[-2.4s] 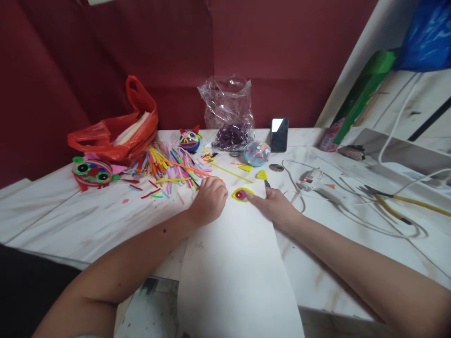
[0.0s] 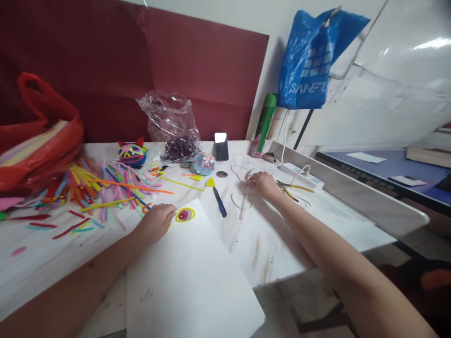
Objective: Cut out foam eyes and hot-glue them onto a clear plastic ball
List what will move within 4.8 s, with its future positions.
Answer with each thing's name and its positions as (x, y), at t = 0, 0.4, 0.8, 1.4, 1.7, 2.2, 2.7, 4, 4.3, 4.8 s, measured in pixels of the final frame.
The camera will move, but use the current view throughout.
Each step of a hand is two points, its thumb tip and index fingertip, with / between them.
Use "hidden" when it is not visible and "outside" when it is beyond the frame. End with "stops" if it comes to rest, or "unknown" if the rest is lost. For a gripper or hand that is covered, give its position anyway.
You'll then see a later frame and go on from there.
white foam sheet with two yellow eyes: (187, 277) (187, 275) (183, 271) (186, 273) (186, 277) (194, 267) (196, 265) (201, 272) stops
dark blue craft knife: (220, 202) (216, 193) (221, 189) (230, 170) stops
left hand: (175, 211)/(175, 218) (174, 214)/(175, 220) (175, 213)/(175, 221) (175, 213)/(175, 221) (174, 210)/(175, 217) (168, 202)/(162, 197) (165, 200)/(165, 205) (167, 202)/(164, 204) (168, 204)/(166, 207) (171, 207)/(169, 212)
right hand: (251, 182)/(251, 182) (219, 198)/(221, 197) (218, 185)/(216, 192) (225, 169)/(228, 168) (211, 185)/(209, 187) (206, 201)/(206, 201) (204, 205)/(206, 204) (183, 202)/(181, 200) (168, 207)/(171, 211) (174, 207)/(174, 212)

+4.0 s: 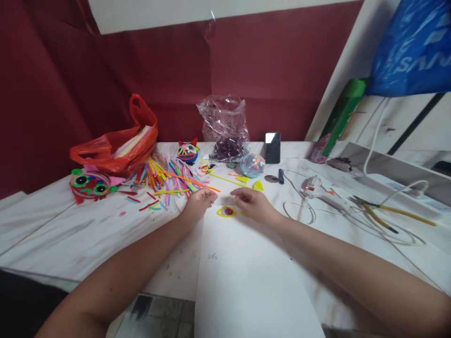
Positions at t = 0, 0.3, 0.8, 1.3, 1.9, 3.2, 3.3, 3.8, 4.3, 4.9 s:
white foam sheet with two yellow eyes: (248, 274) (247, 275) (245, 273) (247, 273) (247, 273) (245, 268) (245, 271) (244, 282) (235, 274) (240, 266)
left hand: (218, 196)/(214, 198) (219, 199)/(217, 201) (222, 202)/(218, 206) (211, 191)/(210, 194) (217, 201)/(219, 204) (217, 205)/(220, 202) (220, 208)/(220, 202) (218, 215)/(219, 208) (220, 202)/(215, 195) (220, 198)/(216, 194)
right hand: (233, 200)/(231, 197) (219, 201)/(221, 205) (224, 203)/(224, 207) (288, 169)/(284, 176) (256, 184)/(252, 183) (253, 186)/(250, 189) (260, 199)/(255, 199) (266, 213)/(255, 205) (259, 211)/(261, 211) (264, 203)/(260, 203)

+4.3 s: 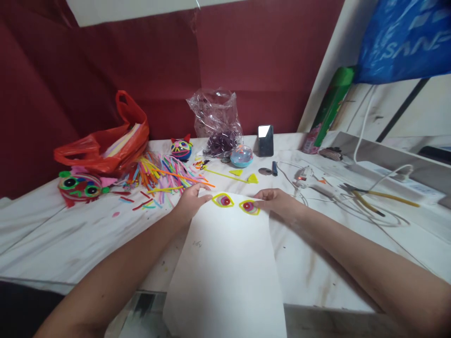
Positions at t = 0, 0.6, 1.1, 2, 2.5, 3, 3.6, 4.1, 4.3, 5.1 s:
white foam sheet with two yellow eyes: (229, 266) (234, 257) (234, 255) (240, 257) (240, 254) (237, 254) (231, 268) (234, 266) stops
left hand: (213, 197)/(208, 191) (213, 193)/(209, 190) (212, 192)/(207, 189) (216, 193)/(210, 188) (213, 193)/(206, 191) (209, 189)/(203, 179) (226, 204)/(226, 208) (221, 200)/(220, 206) (224, 203)/(224, 208) (215, 197)/(216, 203)
right hand: (251, 203)/(253, 203) (255, 195)/(252, 195) (254, 199)/(251, 195) (248, 199)/(249, 197) (255, 188)/(257, 193) (252, 192)/(247, 193) (246, 200)/(239, 202) (248, 198)/(240, 199) (248, 199)/(239, 201) (250, 197)/(241, 198)

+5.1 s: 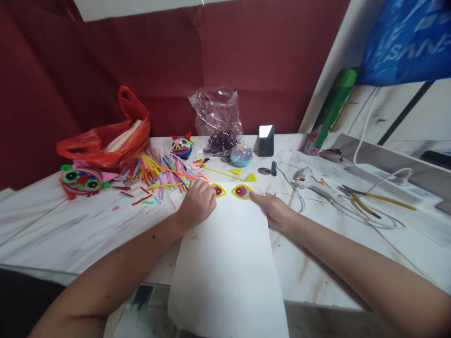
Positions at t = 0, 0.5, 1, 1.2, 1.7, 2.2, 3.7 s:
white foam sheet with two yellow eyes: (230, 261) (232, 243) (240, 239) (242, 256) (243, 255) (242, 248) (241, 258)
left hand: (213, 194)/(214, 200) (181, 176)/(182, 179) (194, 182)/(197, 179) (214, 190)/(209, 177) (219, 195)/(215, 190) (237, 199)/(232, 195) (240, 204)/(237, 203)
right hand: (248, 195)/(239, 196) (255, 187)/(249, 189) (260, 184)/(253, 185) (253, 192)/(248, 194) (249, 197)/(246, 196) (243, 196)/(243, 196) (247, 197)/(251, 201)

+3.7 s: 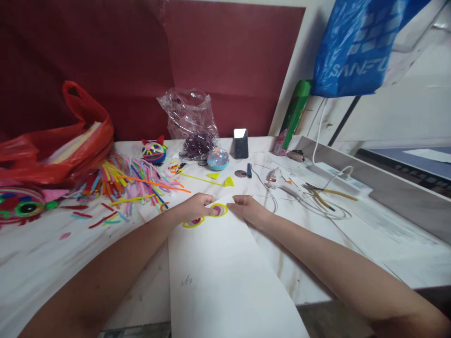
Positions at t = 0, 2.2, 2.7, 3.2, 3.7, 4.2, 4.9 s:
white foam sheet with two yellow eyes: (222, 274) (225, 236) (219, 255) (221, 262) (215, 259) (211, 251) (210, 240)
left hand: (219, 214)/(216, 212) (203, 185)/(201, 181) (198, 197)/(193, 194) (191, 198)/(188, 196) (194, 203)/(193, 197) (190, 199)/(186, 195) (193, 198)/(187, 197)
right hand: (225, 207)/(229, 209) (244, 181)/(240, 183) (239, 186)/(238, 189) (233, 196)/(233, 195) (237, 191)/(238, 192) (247, 178)/(249, 185) (303, 177)/(306, 176)

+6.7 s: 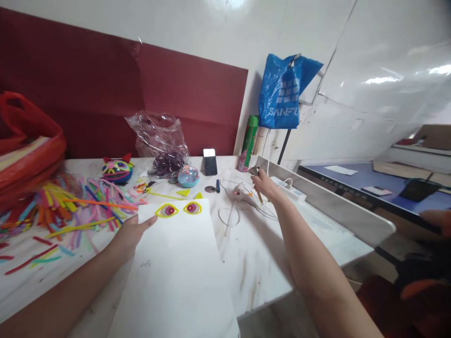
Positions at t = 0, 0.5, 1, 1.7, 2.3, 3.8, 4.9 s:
white foam sheet with two yellow eyes: (180, 270) (176, 265) (178, 276) (185, 281) (186, 281) (183, 285) (193, 281)
yellow-handled pliers: (260, 188) (265, 197) (265, 203) stops
left hand: (160, 219)/(155, 216) (158, 217)/(154, 214) (158, 217)/(156, 214) (159, 216)/(154, 216) (157, 217)/(154, 215) (158, 217)/(154, 218) (190, 220)/(184, 226)
right hand: (251, 178)/(249, 175) (256, 193)/(262, 195) (200, 207)/(199, 208) (196, 214)/(198, 213) (199, 213)/(197, 212) (198, 216)/(200, 215) (192, 223)/(194, 223)

